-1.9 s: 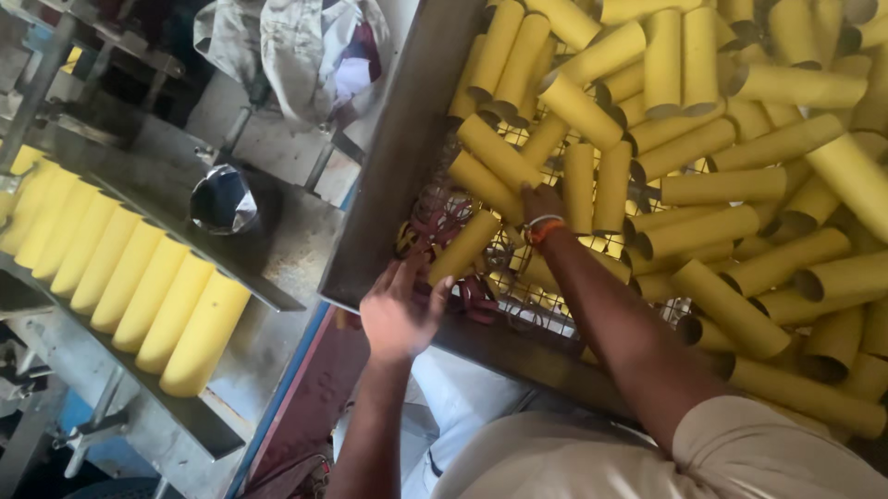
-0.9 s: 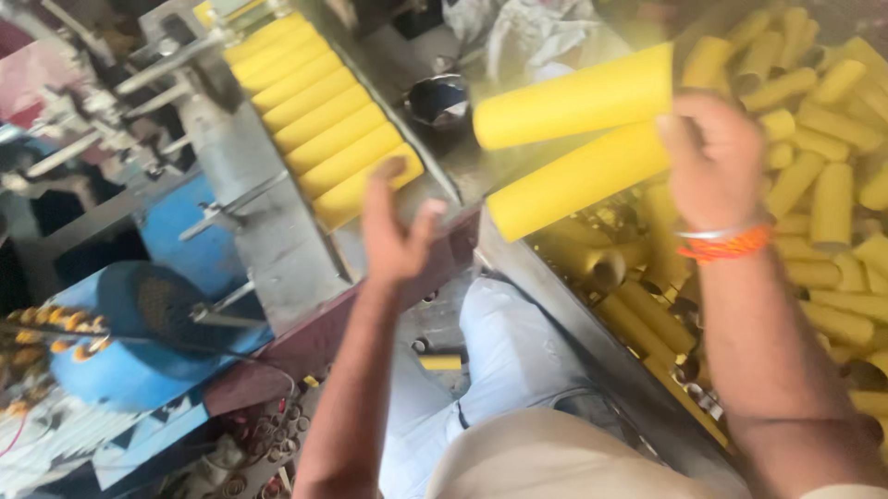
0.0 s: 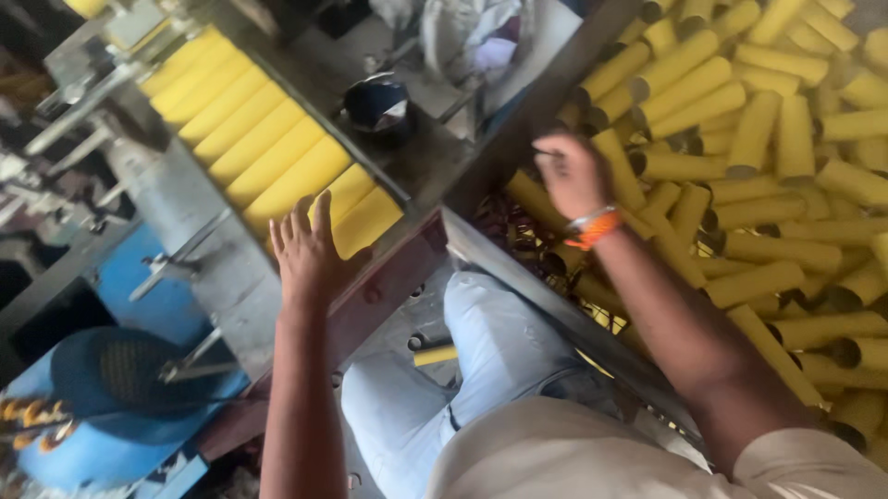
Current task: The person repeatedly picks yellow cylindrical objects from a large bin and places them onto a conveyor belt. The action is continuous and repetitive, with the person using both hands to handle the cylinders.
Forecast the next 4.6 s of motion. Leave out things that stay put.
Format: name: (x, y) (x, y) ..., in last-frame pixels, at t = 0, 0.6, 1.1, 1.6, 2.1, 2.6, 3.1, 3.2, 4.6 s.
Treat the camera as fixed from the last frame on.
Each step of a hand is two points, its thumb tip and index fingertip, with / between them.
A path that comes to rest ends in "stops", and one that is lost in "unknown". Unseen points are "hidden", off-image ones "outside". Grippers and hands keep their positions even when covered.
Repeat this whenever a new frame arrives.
pair of yellow cardboard tubes: (354, 215) (288, 186) stops
pair of yellow cardboard tubes: hidden (587, 151) (600, 187) (451, 165) (392, 200) (349, 214) (288, 190) stops
pair of yellow cardboard tubes: hidden hidden hidden hidden hidden hidden (529, 193) (517, 184) (595, 162)
left hand: (376, 250)/(327, 189) (540, 225)/(525, 193) (543, 229)/(526, 202) (343, 259)/(342, 255) (291, 274)/(288, 264) (357, 259)/(300, 199) (536, 211)/(510, 172) (532, 198)/(512, 166) (517, 252)/(501, 216)
right hand: (538, 159)/(539, 147) (603, 155)/(605, 145) (616, 212)/(600, 216) (507, 118)/(503, 100) (441, 155)/(427, 144) (439, 156)/(429, 147) (540, 196)/(534, 165) (517, 192)/(509, 163) (655, 146)/(659, 129)

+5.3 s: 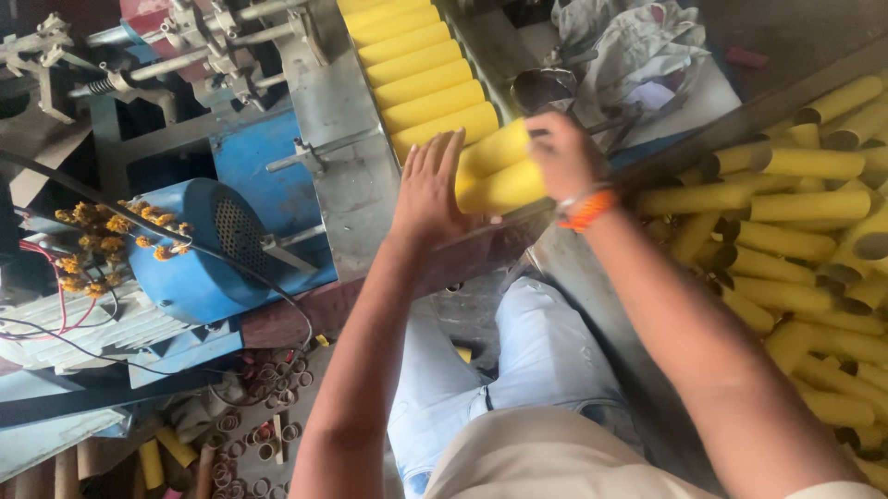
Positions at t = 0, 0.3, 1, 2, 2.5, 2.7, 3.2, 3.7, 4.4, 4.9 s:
pair of yellow cardboard tubes: (499, 169) (487, 174) (418, 83) stops
pair of yellow cardboard tubes: hidden hidden (691, 218) (761, 165) (556, 171) (528, 167) (449, 143) stops
pair of yellow cardboard tubes: hidden hidden hidden hidden hidden hidden hidden (723, 297) (736, 261) (715, 177)
left hand: (498, 220)/(455, 131) (474, 220)/(454, 153) (664, 209)/(663, 189) (649, 431)/(676, 385) outside outside (642, 458)/(668, 453) (662, 280)/(668, 252) (664, 278)/(655, 258) (588, 267)/(581, 245)
right hand: (530, 147)/(528, 127) (633, 164)/(637, 152) (649, 240)/(654, 228) (838, 175)/(837, 160) (627, 149)/(620, 133) (594, 136)/(583, 115) (616, 184)/(610, 176) (715, 318)/(733, 304) (717, 279)/(715, 272) (803, 173)/(828, 148)

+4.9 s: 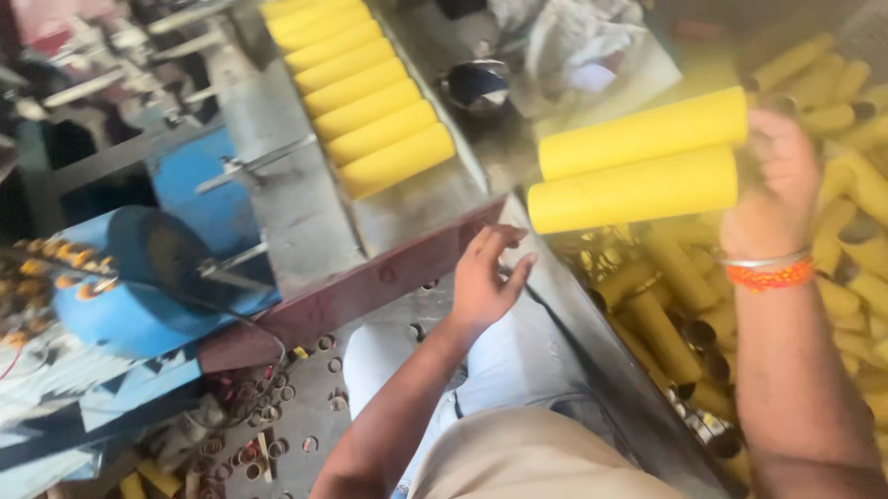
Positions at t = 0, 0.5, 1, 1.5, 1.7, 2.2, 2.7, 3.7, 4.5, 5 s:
pair of yellow cardboard tubes: (638, 159) (489, 179) (428, 190) (380, 143) stops
pair of yellow cardboard tubes: hidden hidden hidden (623, 269) (627, 259) (612, 225) (619, 219) (470, 149) (367, 147) (367, 147)
left hand: (531, 259)/(522, 238) (376, 255)/(353, 242) (418, 240)/(394, 162) (571, 236)/(567, 183) (604, 239)/(598, 207) (591, 242)/(586, 218) (590, 259)/(572, 257) (469, 218)/(416, 142) (560, 242)/(557, 188) (591, 237)/(581, 206)
right hand: (715, 149)/(735, 123) (541, 150)/(551, 124) (490, 169)/(484, 157) (651, 293)/(654, 278) (635, 277)/(659, 257) (603, 213)/(603, 209) (653, 204)/(653, 187) (517, 118)/(515, 96) (659, 270)/(674, 257) (661, 245)/(724, 227)

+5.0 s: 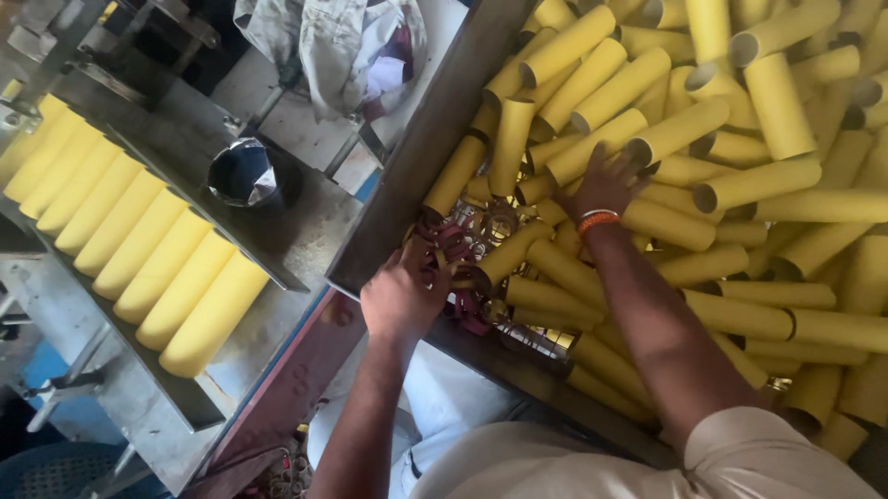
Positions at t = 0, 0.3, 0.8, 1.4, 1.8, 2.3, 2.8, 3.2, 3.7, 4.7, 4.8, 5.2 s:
pair of yellow cardboard tubes: (635, 140) (641, 132) (521, 218) (227, 344) (230, 328) (157, 321) stops
pair of yellow cardboard tubes: hidden hidden hidden hidden hidden (528, 197) (526, 124) (482, 183) (542, 219) (548, 209) (462, 214) (258, 295)
left hand: (447, 268)/(422, 240) (450, 262)/(428, 246) (417, 322)/(403, 298) (205, 420)/(127, 412) (262, 360)/(202, 323) (449, 300)/(417, 245) (449, 280)/(430, 262) (448, 284)/(431, 264) (437, 290)/(423, 273) (415, 326)/(403, 287) (378, 351)/(335, 316) (286, 349)/(181, 299)
right hand: (556, 190)/(606, 142) (569, 165)/(620, 144) (593, 187)/(583, 176) (282, 261)/(251, 249) (345, 249)/(327, 245) (546, 218)/(563, 183) (528, 150)/(533, 149) (515, 199)/(514, 195) (589, 215)/(583, 205) (616, 189)/(609, 170) (529, 184)/(516, 171) (256, 285)/(227, 287)

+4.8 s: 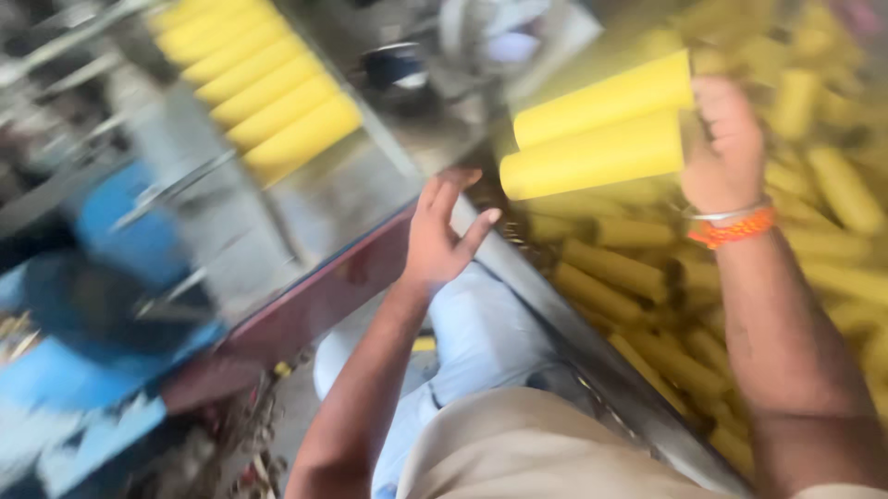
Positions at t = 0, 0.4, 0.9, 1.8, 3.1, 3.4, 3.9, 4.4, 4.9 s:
pair of yellow cardboard tubes: (599, 128) (371, 165) (275, 110) stops
pair of yellow cardboard tubes: hidden hidden (566, 132) (541, 153) (309, 151) stops
pair of yellow cardboard tubes: hidden hidden hidden hidden hidden (578, 145) (585, 147) (608, 144) (433, 154)
left hand: (492, 217)/(468, 174) (387, 210)/(325, 130) (473, 204)/(446, 140) (472, 320)/(466, 305) (437, 365)/(412, 354) (540, 248)/(523, 240) (557, 225)/(548, 218) (551, 250)/(548, 235) (382, 297)/(372, 290)
right hand: (672, 112)/(667, 97) (387, 144)/(369, 133) (631, 207)/(637, 198) (516, 201)/(515, 200) (497, 123)/(489, 111) (613, 235)/(609, 224) (597, 203)/(600, 177) (649, 158)/(664, 131) (516, 117)/(523, 86)

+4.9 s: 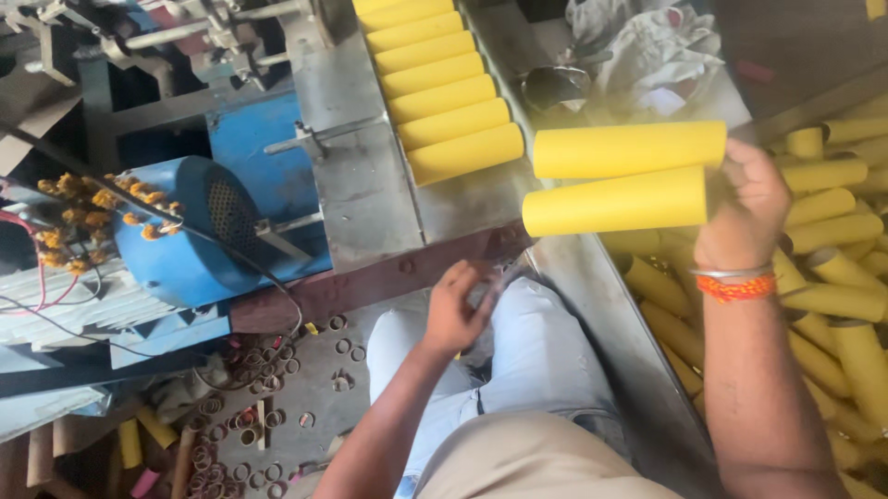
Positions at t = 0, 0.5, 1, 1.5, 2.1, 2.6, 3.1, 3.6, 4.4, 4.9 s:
pair of yellow cardboard tubes: (624, 176) (511, 173) (472, 172) (456, 141) stops
pair of yellow cardboard tubes: hidden hidden hidden (682, 248) (676, 264) (646, 190) (548, 176) (512, 185) (522, 157) (522, 157)
pair of yellow cardboard tubes: hidden hidden hidden (714, 225) (714, 225) (714, 225) (714, 225) (714, 225) (685, 238) (678, 235)
left hand: (496, 289)/(490, 279) (505, 232)/(464, 153) (452, 219)/(453, 151) (654, 270)/(662, 247) (647, 299)/(656, 249) (520, 243)/(503, 202) (472, 234)/(432, 186) (481, 223)/(473, 165) (658, 281)/(658, 258) (658, 271)/(657, 258)
right hand: (701, 167)/(715, 142) (559, 153)/(556, 125) (707, 242)/(710, 230) (655, 265)/(653, 260) (647, 270)/(652, 272) (730, 177)/(749, 138) (615, 152)/(619, 121) (615, 186)/(619, 176) (654, 251)/(650, 238) (687, 254)/(691, 249)

